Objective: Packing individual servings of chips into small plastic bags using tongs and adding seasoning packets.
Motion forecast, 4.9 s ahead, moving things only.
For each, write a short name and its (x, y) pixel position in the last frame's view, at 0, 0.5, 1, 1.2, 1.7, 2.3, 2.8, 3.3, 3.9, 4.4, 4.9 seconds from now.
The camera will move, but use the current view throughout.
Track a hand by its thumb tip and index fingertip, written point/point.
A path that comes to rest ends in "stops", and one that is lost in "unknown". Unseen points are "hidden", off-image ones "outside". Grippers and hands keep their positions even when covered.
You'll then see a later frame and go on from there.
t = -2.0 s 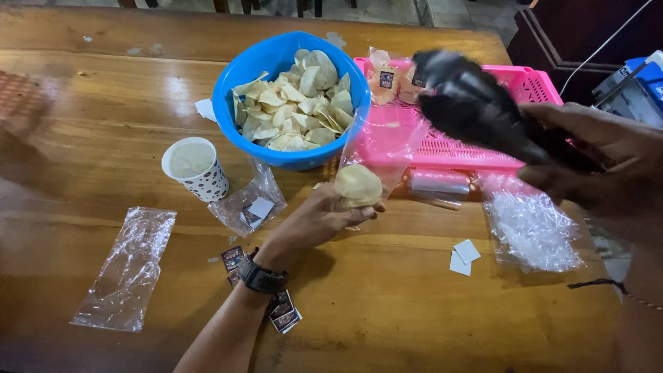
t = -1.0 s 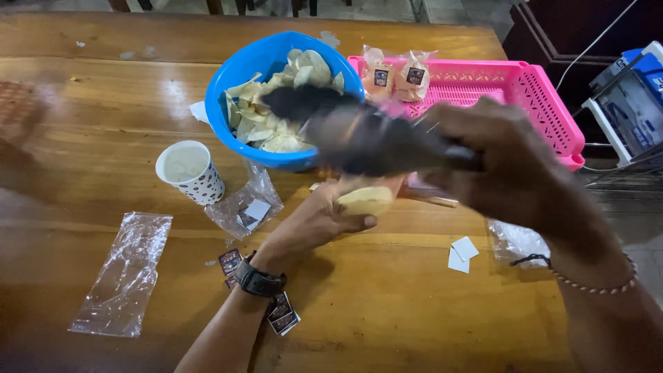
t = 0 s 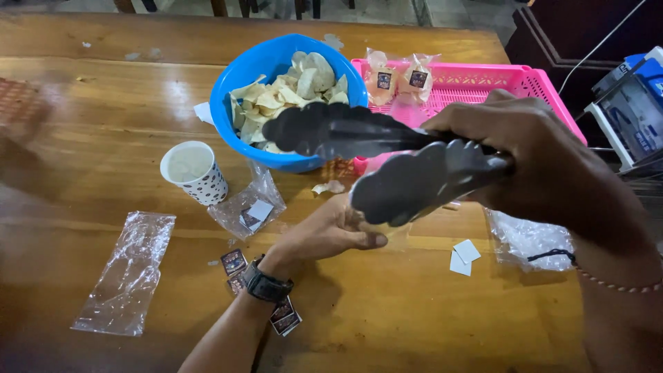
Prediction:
metal tongs: (404, 161) (482, 68) (413, 69) (391, 89) (377, 107) (376, 96) (355, 101) (344, 107) (345, 108) (358, 103) (370, 101)
clear plastic bag with chips: (385, 228) (396, 161) (408, 178) (414, 190) (390, 185) (387, 178) (415, 204) (415, 207) (411, 205) (411, 201) (410, 196)
left hand: (388, 240)/(394, 199) (382, 225)/(387, 206) (384, 235)/(389, 214) (385, 239)/(392, 220) (387, 231)/(383, 227) (364, 232)/(376, 202) (382, 246)/(388, 237) (380, 245)/(392, 233) (378, 243)/(391, 233) (377, 243)/(382, 238) (376, 238)/(378, 236)
right hand: (441, 173)/(425, 149) (479, 138)/(481, 105) (415, 95)/(434, 92) (386, 117)/(408, 89) (380, 130)/(407, 113) (371, 114)/(394, 78) (344, 114)/(374, 82) (339, 112)/(358, 74) (349, 105)/(362, 84) (360, 105)/(386, 97) (370, 109)/(389, 107)

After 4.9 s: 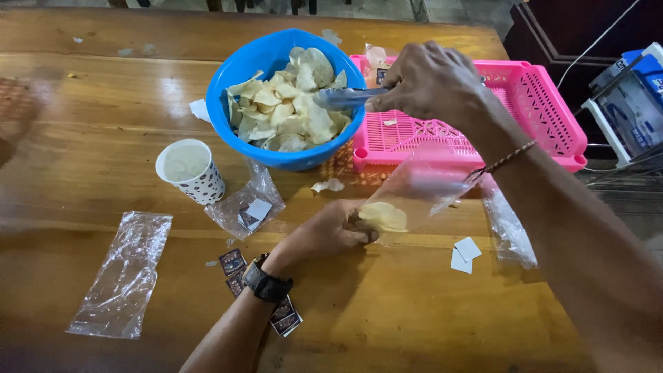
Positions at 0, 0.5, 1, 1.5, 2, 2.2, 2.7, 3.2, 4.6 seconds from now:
metal tongs: (371, 96) (366, 103) (405, 69) (482, 83) (463, 118) (462, 122) (481, 115) (483, 100) (349, 93)
clear plastic bag with chips: (412, 193) (410, 183) (375, 152) (370, 151) (371, 153) (371, 154) (381, 152) (388, 161) (412, 183)
pale broad chip: (317, 120) (315, 124) (333, 65) (389, 64) (374, 112) (361, 167) hidden hidden hidden
left hand: (378, 236)/(381, 234) (377, 233)/(375, 222) (370, 207)/(377, 197) (370, 203)/(368, 201) (371, 205)/(364, 209) (370, 206)/(371, 205) (378, 214)/(380, 197) (382, 219)/(384, 205) (381, 231)/(391, 213)
right hand: (371, 104)/(390, 103) (370, 112)/(384, 109) (411, 93)/(420, 92) (480, 106)/(491, 85) (468, 144)/(487, 118) (470, 154)/(489, 121) (481, 158)/(495, 124) (481, 133)/(484, 107) (353, 103)/(354, 76)

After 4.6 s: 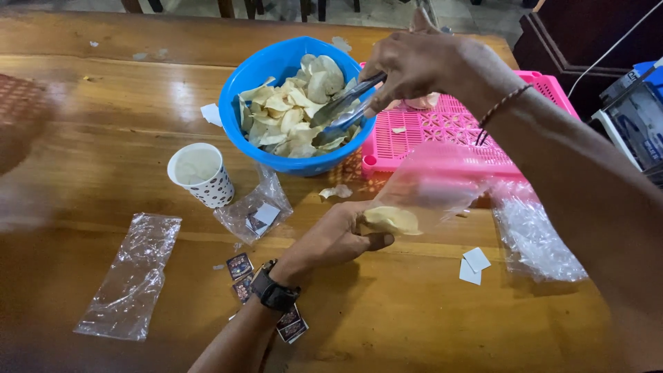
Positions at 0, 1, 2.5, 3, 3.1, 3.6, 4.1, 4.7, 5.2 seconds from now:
metal tongs: (360, 102) (368, 99) (354, 101) (375, 93) (379, 91) (377, 102) (373, 103) (404, 76) (603, 83)
clear plastic bag with chips: (423, 193) (420, 189) (408, 190) (412, 184) (414, 180) (413, 183) (412, 183) (402, 172) (401, 169)
long oval chip: hidden hidden (285, 120) (282, 101) (284, 101) (293, 107) (293, 107) (315, 77) (471, 103)
left hand: (391, 241)/(401, 223) (391, 238)/(401, 223) (387, 235)/(396, 206) (388, 230)/(398, 204) (386, 228)/(396, 201) (385, 231)/(392, 207) (386, 230)/(392, 208) (379, 221)/(377, 176) (369, 217)/(373, 197)
right hand: (365, 111)/(366, 84) (366, 108)/(375, 88) (363, 114)/(350, 81) (378, 105)/(382, 79) (382, 105)/(386, 78) (377, 121)/(380, 88) (370, 119)/(378, 93) (412, 92)/(420, 84) (644, 102)/(630, 70)

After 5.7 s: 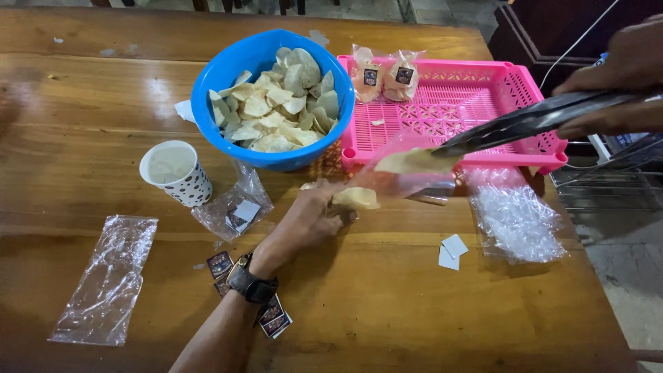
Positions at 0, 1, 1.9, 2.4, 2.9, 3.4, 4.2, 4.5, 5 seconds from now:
metal tongs: (544, 117) (407, 164) (422, 125) (418, 54) (333, 90) (327, 88) (359, 68) (414, 73) (469, 129)
clear plastic bag with chips: (387, 172) (384, 191) (370, 182) (373, 178) (382, 184) (380, 186) (363, 157) (355, 153) (356, 156)
long oval chip: (412, 162) (362, 209) (356, 199) hidden hidden hidden hidden hidden hidden
curled yellowish chips: hidden hidden hidden hidden hidden hidden (292, 45) (329, 29) (375, 110)
left hand: (355, 217)/(361, 191) (369, 229)/(362, 224) (365, 224)/(356, 227) (361, 224)/(355, 226) (365, 227)/(355, 225) (364, 224)/(364, 213) (355, 208)/(346, 204) (353, 205)/(354, 201) (351, 205)/(347, 204)
right hand: (573, 109)/(560, 92) (415, 168)/(436, 165) (427, 145)/(464, 118) (415, 89)/(428, 37) (338, 110)/(337, 68) (334, 102)/(340, 74) (369, 89)/(375, 83) (417, 93)/(420, 75) (486, 152)/(487, 116)

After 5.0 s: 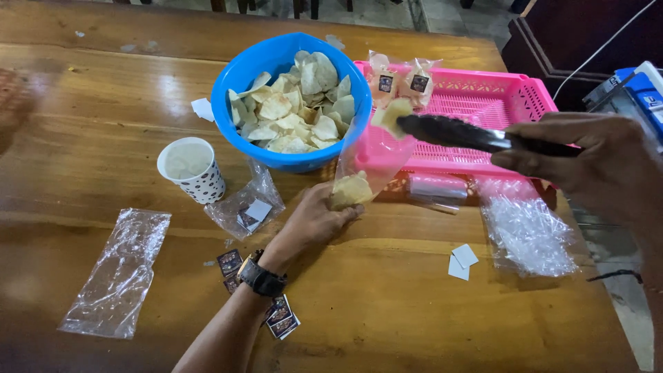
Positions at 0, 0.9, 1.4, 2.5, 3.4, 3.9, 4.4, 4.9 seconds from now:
metal tongs: (487, 140) (487, 158) (400, 93) (366, 80) (374, 76) (385, 77) (368, 102) (351, 113)
clear plastic bag with chips: (370, 161) (372, 170) (397, 192) (395, 190) (391, 185) stops
curled yellowish chips: (393, 116) (370, 189) hidden hidden hidden hidden hidden hidden
left hand: (363, 210)/(359, 208) (371, 216)/(374, 212) (373, 228)/(367, 224) (370, 229)/(366, 223) (367, 226)/(360, 222) (366, 226)/(366, 212) (365, 227)/(358, 225) (366, 227)/(356, 213)
right hand: (504, 164)/(505, 128) (506, 192)/(498, 141) (395, 116)/(405, 77) (356, 94)/(369, 68) (371, 91)/(381, 66) (376, 90)/(391, 66) (359, 121)/(385, 108) (342, 129)/(356, 99)

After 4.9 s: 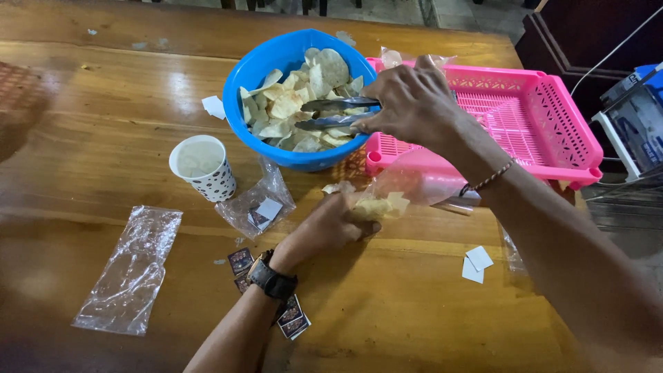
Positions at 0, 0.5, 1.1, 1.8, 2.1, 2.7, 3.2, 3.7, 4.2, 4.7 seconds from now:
metal tongs: (363, 112) (360, 113) (368, 103) (378, 101) (395, 88) (512, 104) (481, 143) (475, 142) (432, 76) (365, 75)
clear plastic bag with chips: (402, 184) (403, 187) (401, 189) (400, 186) (394, 182) (385, 170) (384, 176) (386, 176) (389, 184) (394, 187)
small yellowish chip: hidden hidden hidden (320, 102) (326, 85) (411, 98) (380, 176) (382, 191) hidden hidden
left hand: (378, 229)/(367, 214) (377, 229)/(368, 222) (377, 229)/(367, 226) (375, 226)/(365, 223) (376, 222)/(374, 212) (375, 217)/(372, 213) (378, 222)/(372, 219) (380, 224)/(374, 217) (382, 227)/(376, 224) (378, 228)/(369, 212)
right hand: (354, 128)/(368, 97) (350, 132)/(367, 94) (359, 116)/(376, 89) (373, 109)/(392, 106) (389, 103)/(399, 92) (539, 134)/(529, 98) (500, 169)/(487, 130) (493, 169)/(476, 117) (431, 101)/(440, 77) (356, 93)/(369, 63)

